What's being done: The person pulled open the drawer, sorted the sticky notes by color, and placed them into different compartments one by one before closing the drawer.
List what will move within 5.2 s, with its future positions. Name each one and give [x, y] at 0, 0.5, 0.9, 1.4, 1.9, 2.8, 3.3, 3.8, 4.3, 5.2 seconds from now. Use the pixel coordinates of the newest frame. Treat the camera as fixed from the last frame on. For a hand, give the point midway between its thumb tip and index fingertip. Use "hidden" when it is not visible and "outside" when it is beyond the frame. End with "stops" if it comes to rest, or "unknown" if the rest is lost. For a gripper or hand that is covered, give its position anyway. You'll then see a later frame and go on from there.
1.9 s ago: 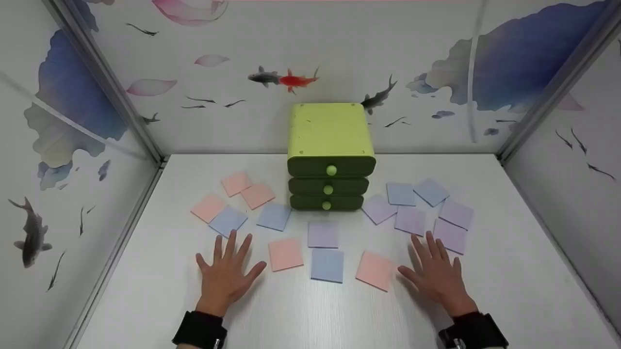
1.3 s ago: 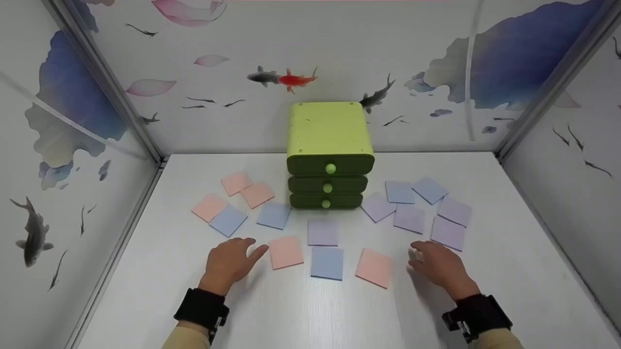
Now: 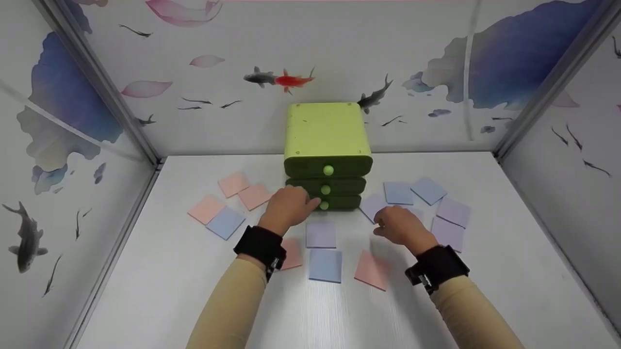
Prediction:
green drawer with round knob: [328, 167] [328, 167] [328, 167] [328, 165] [328, 166] [330, 178] [332, 183] [331, 186] stops
left hand: [315, 208] [332, 187] [335, 181] [335, 179] [334, 180] [334, 198] [335, 209] [335, 219] [335, 222] [332, 228]
right hand: [379, 230] [389, 190] [382, 161] [370, 160] stops

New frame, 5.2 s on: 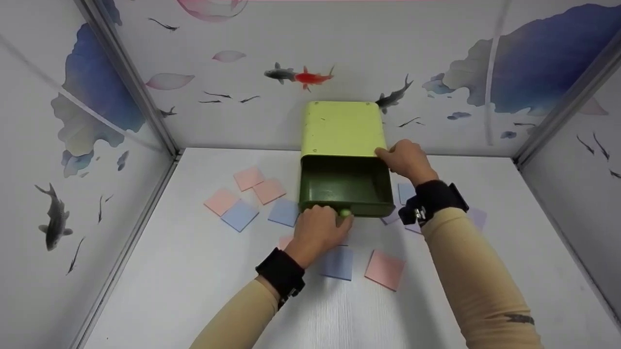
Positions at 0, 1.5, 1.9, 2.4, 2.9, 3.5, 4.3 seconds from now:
pink sticky note pad: [284, 243] [284, 243] [284, 243] [303, 245] [307, 245] [301, 251] [290, 250]
left hand: [345, 225] [287, 232] [292, 235] [299, 248] [302, 250] [299, 247] [290, 238]

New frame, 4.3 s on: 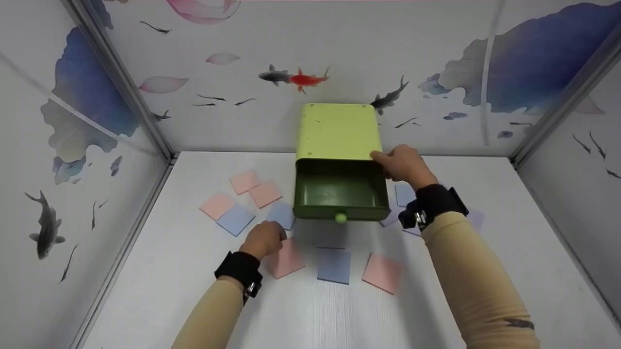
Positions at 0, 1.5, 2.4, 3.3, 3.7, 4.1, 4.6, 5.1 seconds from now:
pink sticky note pad: [284, 258] [268, 199] [314, 185] [323, 194] [325, 195] [326, 196] [326, 196] [320, 197]
left hand: [286, 242] [272, 182] [318, 169] [324, 186] [323, 187] [323, 186] [325, 185] [323, 180]

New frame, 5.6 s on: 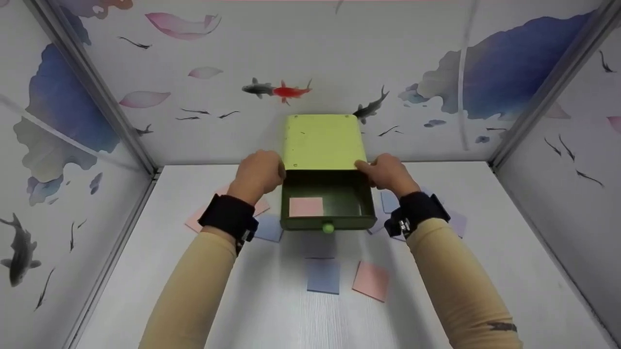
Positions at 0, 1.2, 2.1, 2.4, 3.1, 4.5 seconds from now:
pink sticky note pad: [261, 207] [261, 207] [262, 190] [262, 194] [264, 201] [258, 203]
left hand: [287, 180] [250, 209] [257, 214] [255, 215] [257, 219] [251, 203]

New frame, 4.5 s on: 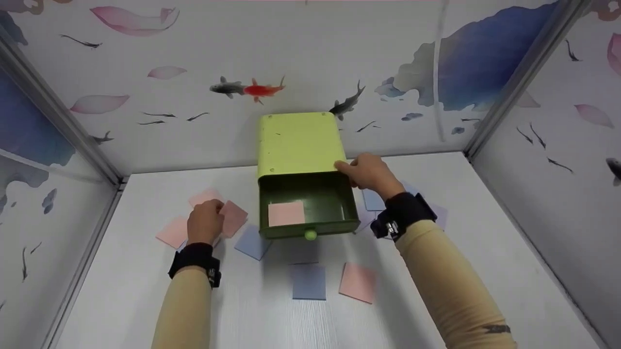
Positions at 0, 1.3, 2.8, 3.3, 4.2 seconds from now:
pink sticky note pad: [231, 219] [221, 202] hidden [318, 201] [330, 209]
left hand: [228, 211] [219, 189] unknown

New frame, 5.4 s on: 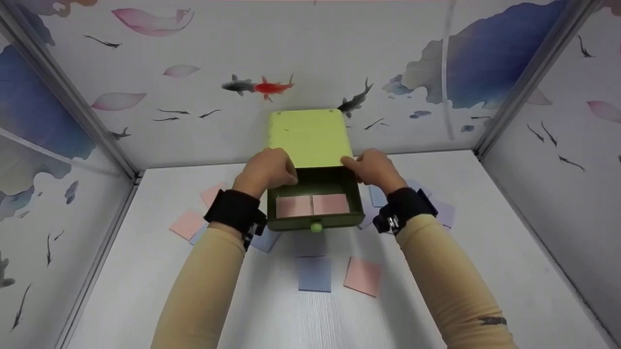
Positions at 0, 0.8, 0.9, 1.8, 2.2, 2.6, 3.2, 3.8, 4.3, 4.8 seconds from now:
pink sticky note pad: [213, 195] [213, 195] [213, 195] [213, 195] [213, 195] [220, 188] [235, 198] [242, 203] stops
left hand: [299, 182] [233, 203] [230, 205] [231, 213] [236, 213] [237, 211] [244, 221] [245, 214] stops

